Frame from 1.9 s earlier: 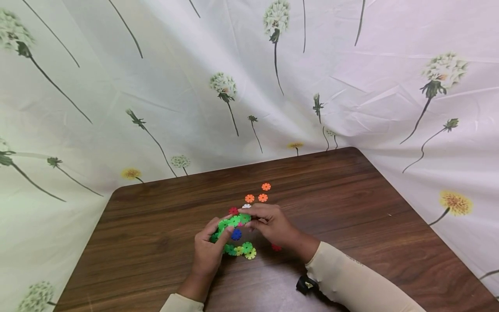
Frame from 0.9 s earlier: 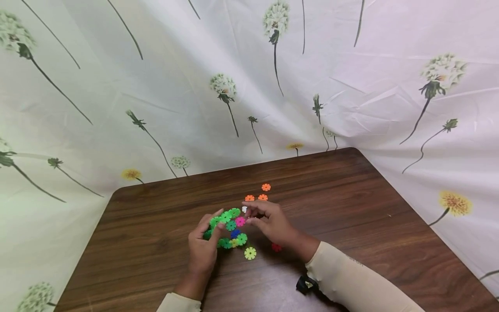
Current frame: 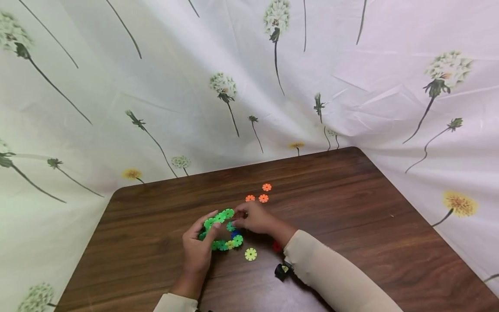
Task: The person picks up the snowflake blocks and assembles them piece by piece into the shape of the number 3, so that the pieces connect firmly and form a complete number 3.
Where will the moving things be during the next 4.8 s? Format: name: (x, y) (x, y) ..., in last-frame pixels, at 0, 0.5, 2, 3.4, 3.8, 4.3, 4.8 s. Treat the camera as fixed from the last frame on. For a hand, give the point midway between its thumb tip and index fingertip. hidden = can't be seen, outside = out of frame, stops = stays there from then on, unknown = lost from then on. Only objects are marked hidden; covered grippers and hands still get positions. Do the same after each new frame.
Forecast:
teal snowflake block: (231, 226) (230, 226) (241, 213) (242, 212) (244, 214) (239, 211) (235, 210)
right hand: (222, 222) (220, 225) (228, 213) (229, 211) (229, 214) (231, 206) (231, 221)

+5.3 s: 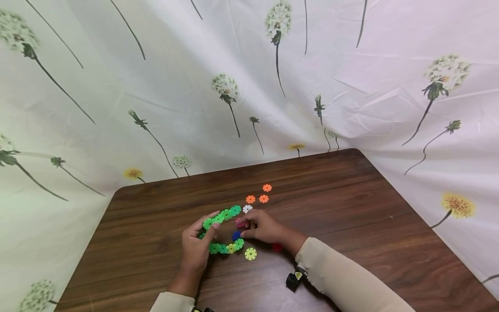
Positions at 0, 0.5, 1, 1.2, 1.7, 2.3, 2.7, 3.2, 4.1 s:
blue snowflake block: (236, 236) (237, 236) (240, 235) (242, 232) (248, 203) (246, 205) (246, 204) (246, 203) (247, 212)
right hand: (229, 231) (228, 234) (230, 234) (232, 231) (237, 202) (235, 203) (235, 203) (235, 201) (226, 214)

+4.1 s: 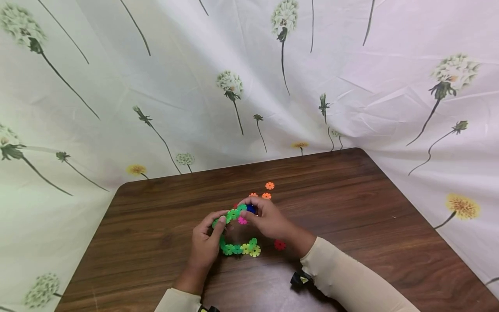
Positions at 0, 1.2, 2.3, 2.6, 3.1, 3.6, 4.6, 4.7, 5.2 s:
right hand: (229, 211) (226, 214) (229, 208) (227, 210) (225, 212) (225, 211) (232, 201) stops

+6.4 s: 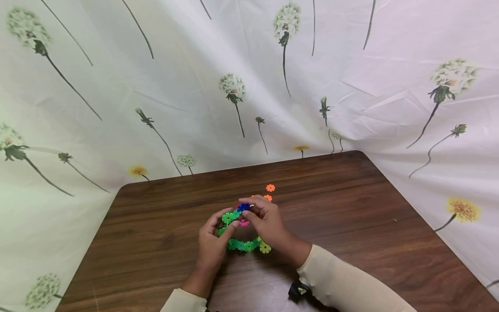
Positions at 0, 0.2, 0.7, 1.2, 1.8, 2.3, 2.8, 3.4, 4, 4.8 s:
teal snowflake block: (236, 214) (237, 212) (236, 208) (238, 208) (239, 208) (239, 209) (244, 211) (249, 213) stops
blue snowflake block: (244, 208) (245, 206) (244, 204) (246, 203) (246, 203) (248, 206) (253, 209) (260, 212) stops
white snowflake block: hidden hidden (257, 216) (257, 216) (257, 216) (258, 211) (257, 190) (243, 197) (243, 199) (247, 205)
right hand: (231, 206) (232, 204) (244, 203) (250, 207) (249, 215) (252, 210) (250, 189) (236, 194) (233, 194) (235, 200)

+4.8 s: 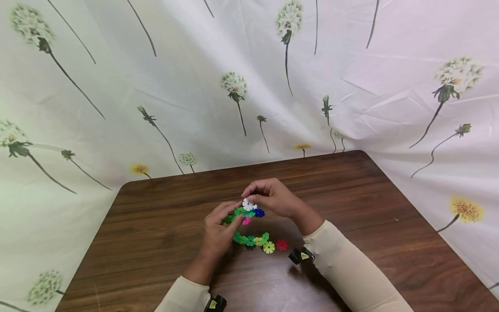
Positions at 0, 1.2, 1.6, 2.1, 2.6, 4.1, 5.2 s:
teal snowflake block: (249, 214) (248, 214) (250, 210) (252, 209) (255, 211) (263, 215) (263, 217)
blue snowflake block: (259, 212) (258, 213) (259, 211) (262, 209) (264, 212) (272, 219) (273, 219)
white snowflake block: (248, 204) (249, 207) (246, 195) (240, 196) (239, 200) (246, 203) (247, 206)
left hand: (233, 209) (233, 207) (233, 204) (234, 204) (234, 206) (241, 213) (242, 216)

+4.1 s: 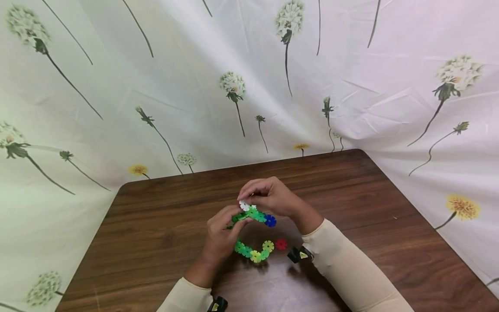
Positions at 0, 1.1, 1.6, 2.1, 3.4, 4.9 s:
blue snowflake block: (271, 221) (271, 222) (270, 224) (270, 223) (267, 216) (263, 214)
left hand: (239, 215) (240, 219) (239, 219) (240, 220) (240, 215) (233, 205)
right hand: (233, 202) (234, 205) (234, 204) (235, 204) (233, 199) (238, 191)

